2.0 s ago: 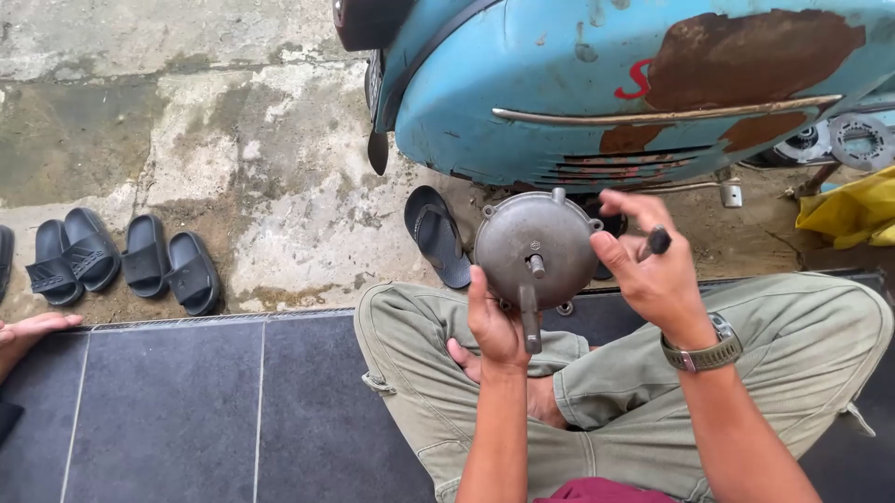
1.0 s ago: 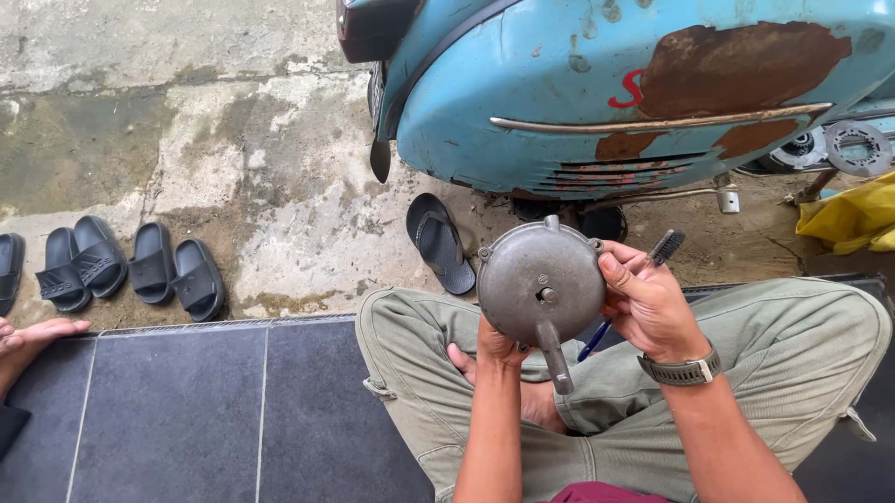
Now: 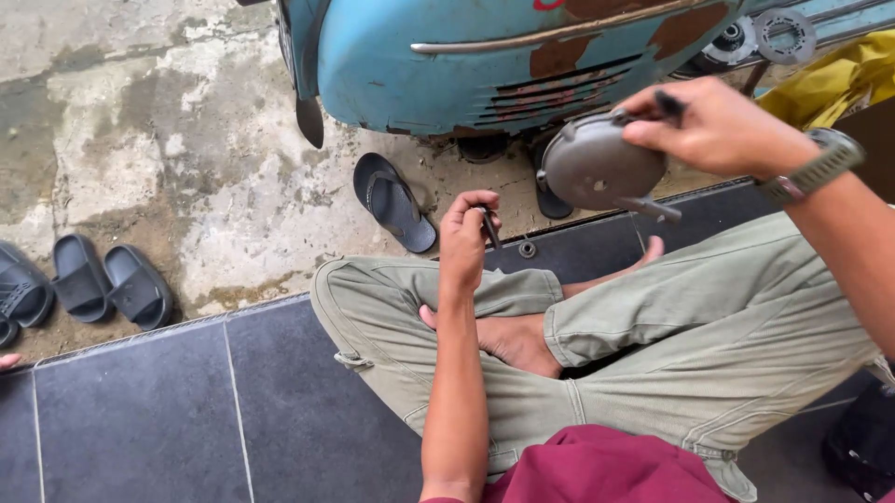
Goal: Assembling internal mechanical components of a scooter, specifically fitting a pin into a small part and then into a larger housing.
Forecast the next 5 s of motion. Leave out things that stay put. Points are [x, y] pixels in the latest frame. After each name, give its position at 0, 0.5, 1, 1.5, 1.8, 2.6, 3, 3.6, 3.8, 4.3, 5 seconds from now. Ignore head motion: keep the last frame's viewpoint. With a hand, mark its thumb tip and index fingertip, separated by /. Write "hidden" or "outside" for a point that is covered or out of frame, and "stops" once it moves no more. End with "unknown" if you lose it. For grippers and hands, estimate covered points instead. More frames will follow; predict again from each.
round gray metal clutch cover with lever: [604, 163] [593, 202] [577, 228] [568, 241] [569, 237] [542, 211] stops
small brush with blue handle: [671, 109] [589, 158] [566, 184] [556, 199] [554, 195] [548, 220] [561, 205] [543, 220] [550, 215] [571, 189] [571, 185]
threaded metal pin with washers: [489, 228] [514, 228] [501, 226] [485, 223] [486, 218] [484, 213] [482, 225] [499, 228] [498, 218] [503, 185] [503, 183]
small metal nut: [527, 249] [527, 249] [533, 245] [517, 205] [514, 192] [492, 173] [488, 158] [469, 158] [472, 150] [502, 133] [500, 134]
left hand: [480, 211]/[494, 199] [539, 266]/[526, 250] [531, 259]/[523, 248] [518, 222]/[504, 214] [517, 212]/[507, 204] [510, 208]/[503, 195] [478, 210]/[480, 178] [482, 206]/[488, 209] [481, 200]/[487, 203] [490, 199]/[486, 191] [488, 200]/[481, 190]
right hand: [638, 137]/[623, 120] [581, 176]/[596, 181] [558, 203]/[565, 207] [552, 211]/[561, 214] [552, 200]/[561, 208] [510, 202]/[501, 193] [506, 202]/[502, 184] [491, 209]/[488, 193] [499, 202]/[496, 185] [512, 178]/[518, 157] [525, 172]/[519, 162]

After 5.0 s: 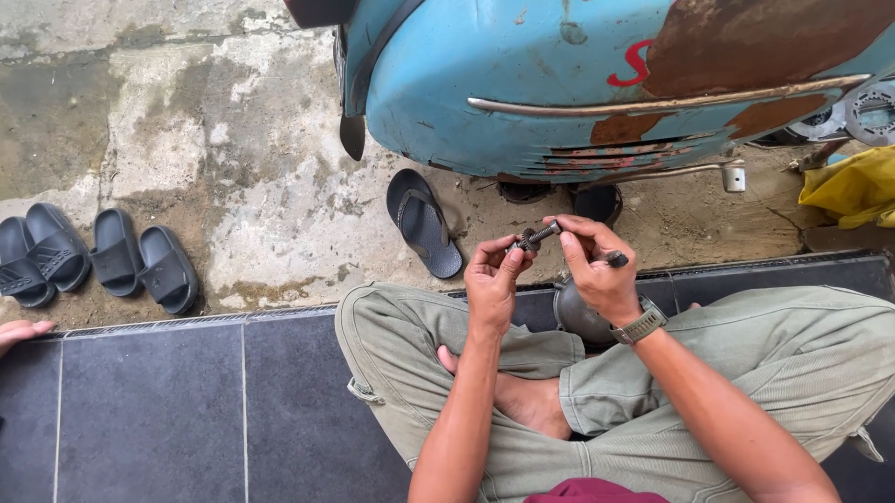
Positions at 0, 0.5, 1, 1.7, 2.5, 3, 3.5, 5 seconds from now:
small metal nut: [555, 226] [558, 233] [559, 238] [569, 251] [565, 246] [570, 246] [573, 244] [552, 242]
left hand: [517, 251]/[512, 237] [519, 251]/[512, 237] [521, 251]/[514, 236] [529, 257]/[524, 242] [527, 255]/[522, 243] [518, 244]/[528, 235] [541, 260]/[530, 232] [501, 244]/[512, 239]
right hand: [564, 235]/[559, 222] [564, 239]/[555, 226] [566, 243]/[558, 225] [571, 236]/[572, 262] [563, 258]/[566, 261] [561, 255]/[562, 247] [561, 252]/[562, 244] [563, 263]/[558, 248]

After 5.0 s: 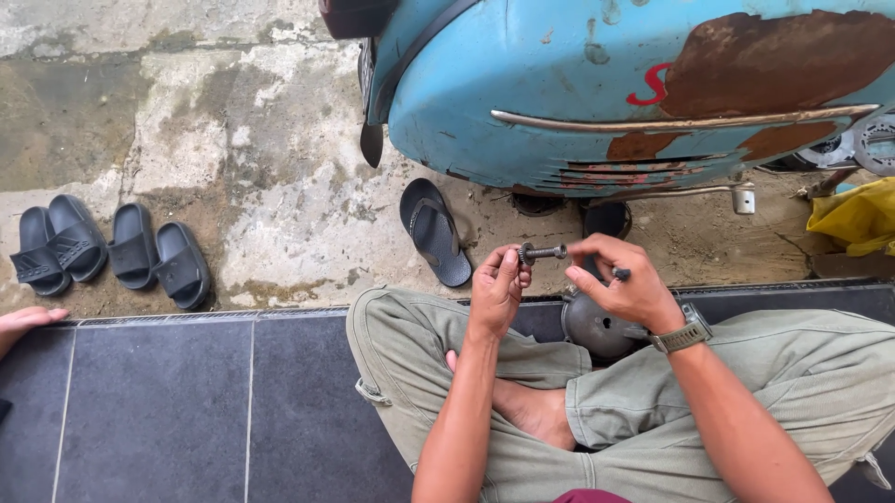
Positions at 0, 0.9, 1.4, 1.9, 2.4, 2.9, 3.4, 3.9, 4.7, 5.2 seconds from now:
small brush with blue handle: [618, 274] [625, 267] [618, 261] [580, 267] [587, 280] [585, 288] [593, 274] [590, 279] [594, 276] [588, 289]
threaded metal pin with washers: [540, 253] [538, 256] [533, 258] [543, 261] [549, 267] [543, 266] [533, 262] [525, 264] stops
small metal nut: [561, 251] [556, 258] [550, 258] [561, 264] [567, 268] [557, 266] [547, 264] [537, 269] stops
left hand: [511, 252]/[521, 247] [511, 253]/[520, 247] [508, 253]/[517, 247] [514, 254]/[523, 251] [522, 252]/[530, 266] [516, 251]/[526, 261] [509, 248]/[520, 254] [501, 249]/[514, 254] stops
right hand: [572, 271]/[568, 257] [575, 276]/[569, 225] [584, 272]/[568, 255] [563, 283]/[554, 242] [567, 271]/[555, 260] [557, 289]/[557, 253] [573, 280]/[553, 248] [584, 286]/[569, 295] [582, 285]/[558, 232] [579, 298]/[546, 247]

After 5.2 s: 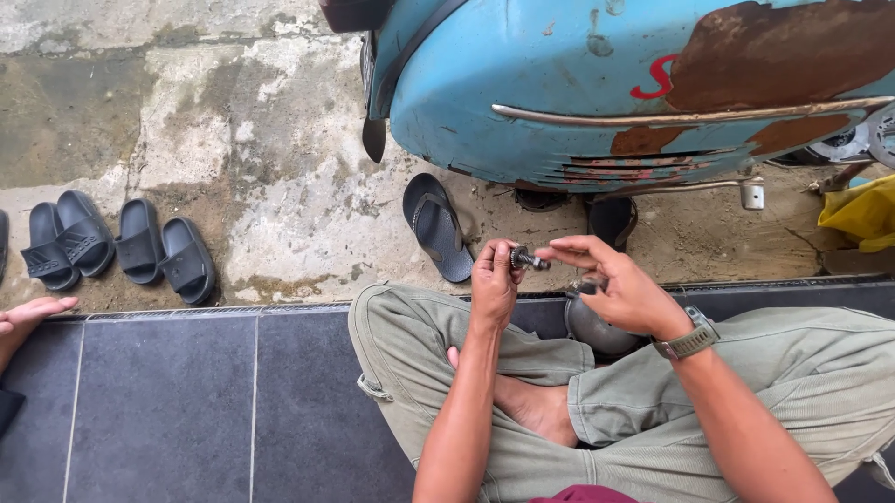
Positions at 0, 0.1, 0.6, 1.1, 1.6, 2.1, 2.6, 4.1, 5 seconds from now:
small brush with blue handle: [592, 286] [594, 273] [600, 283] [584, 288] [595, 277] [588, 282] [565, 284] [574, 280] [569, 285]
threaded metal pin with washers: [527, 258] [529, 259] [529, 258] [528, 258] [531, 260] [535, 262] [536, 267] [549, 254] [543, 257]
left hand: [502, 243]/[514, 247] [504, 245]/[516, 249] [501, 242]/[514, 246] [499, 243]/[512, 245] [501, 244]/[516, 247] [506, 247]/[520, 249] [512, 248]/[527, 252] [516, 249]/[530, 247] [524, 256]/[534, 239]
right hand: [582, 295]/[548, 243] [599, 284]/[565, 235] [594, 290]/[558, 237] [595, 293]/[556, 245] [590, 287]/[565, 228] [582, 291]/[557, 232] [534, 281]/[536, 247] [552, 262]/[550, 248] [547, 262]/[545, 251]

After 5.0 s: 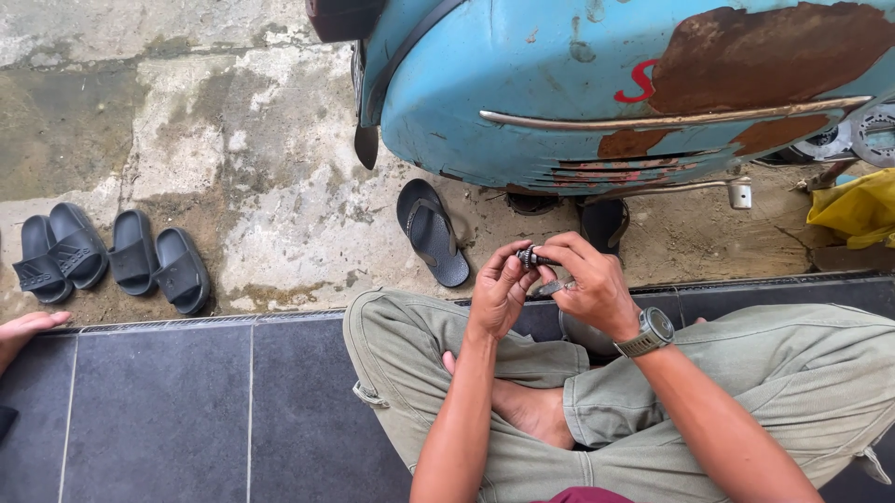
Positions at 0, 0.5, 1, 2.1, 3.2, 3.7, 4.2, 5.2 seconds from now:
threaded metal pin with washers: [536, 258] [538, 259] [539, 265] [531, 274] [536, 272] [528, 276] [532, 278] [527, 284]
small metal nut: [533, 258] [532, 259] [529, 264] [524, 270] [530, 269] [524, 274] [526, 276] [521, 282]
left hand: [517, 258]/[527, 241] [514, 261]/[520, 244] [509, 257]/[521, 252] [505, 266]/[515, 253] [514, 269]/[520, 253] [505, 270]/[516, 258] [509, 270]/[519, 260] [503, 279]/[514, 267]
right hand: [539, 264]/[536, 253] [535, 266]/[535, 254] [542, 281]/[533, 259] [553, 267]/[538, 255] [563, 262]/[545, 251] [561, 261]/[544, 252] [568, 268]/[552, 260] [560, 278]/[541, 267]

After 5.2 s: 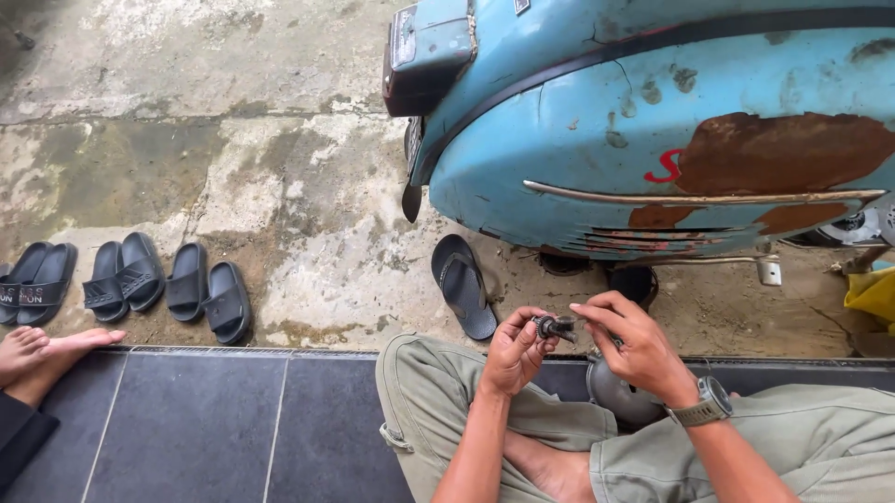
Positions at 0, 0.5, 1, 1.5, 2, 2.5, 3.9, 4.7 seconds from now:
right hand: [588, 324]/[570, 312] [590, 323]/[574, 312] [589, 323]/[575, 314] [588, 326]/[570, 318] [589, 326]/[574, 317] [584, 326]/[569, 317] [595, 325]/[569, 294] [588, 320]/[573, 292]

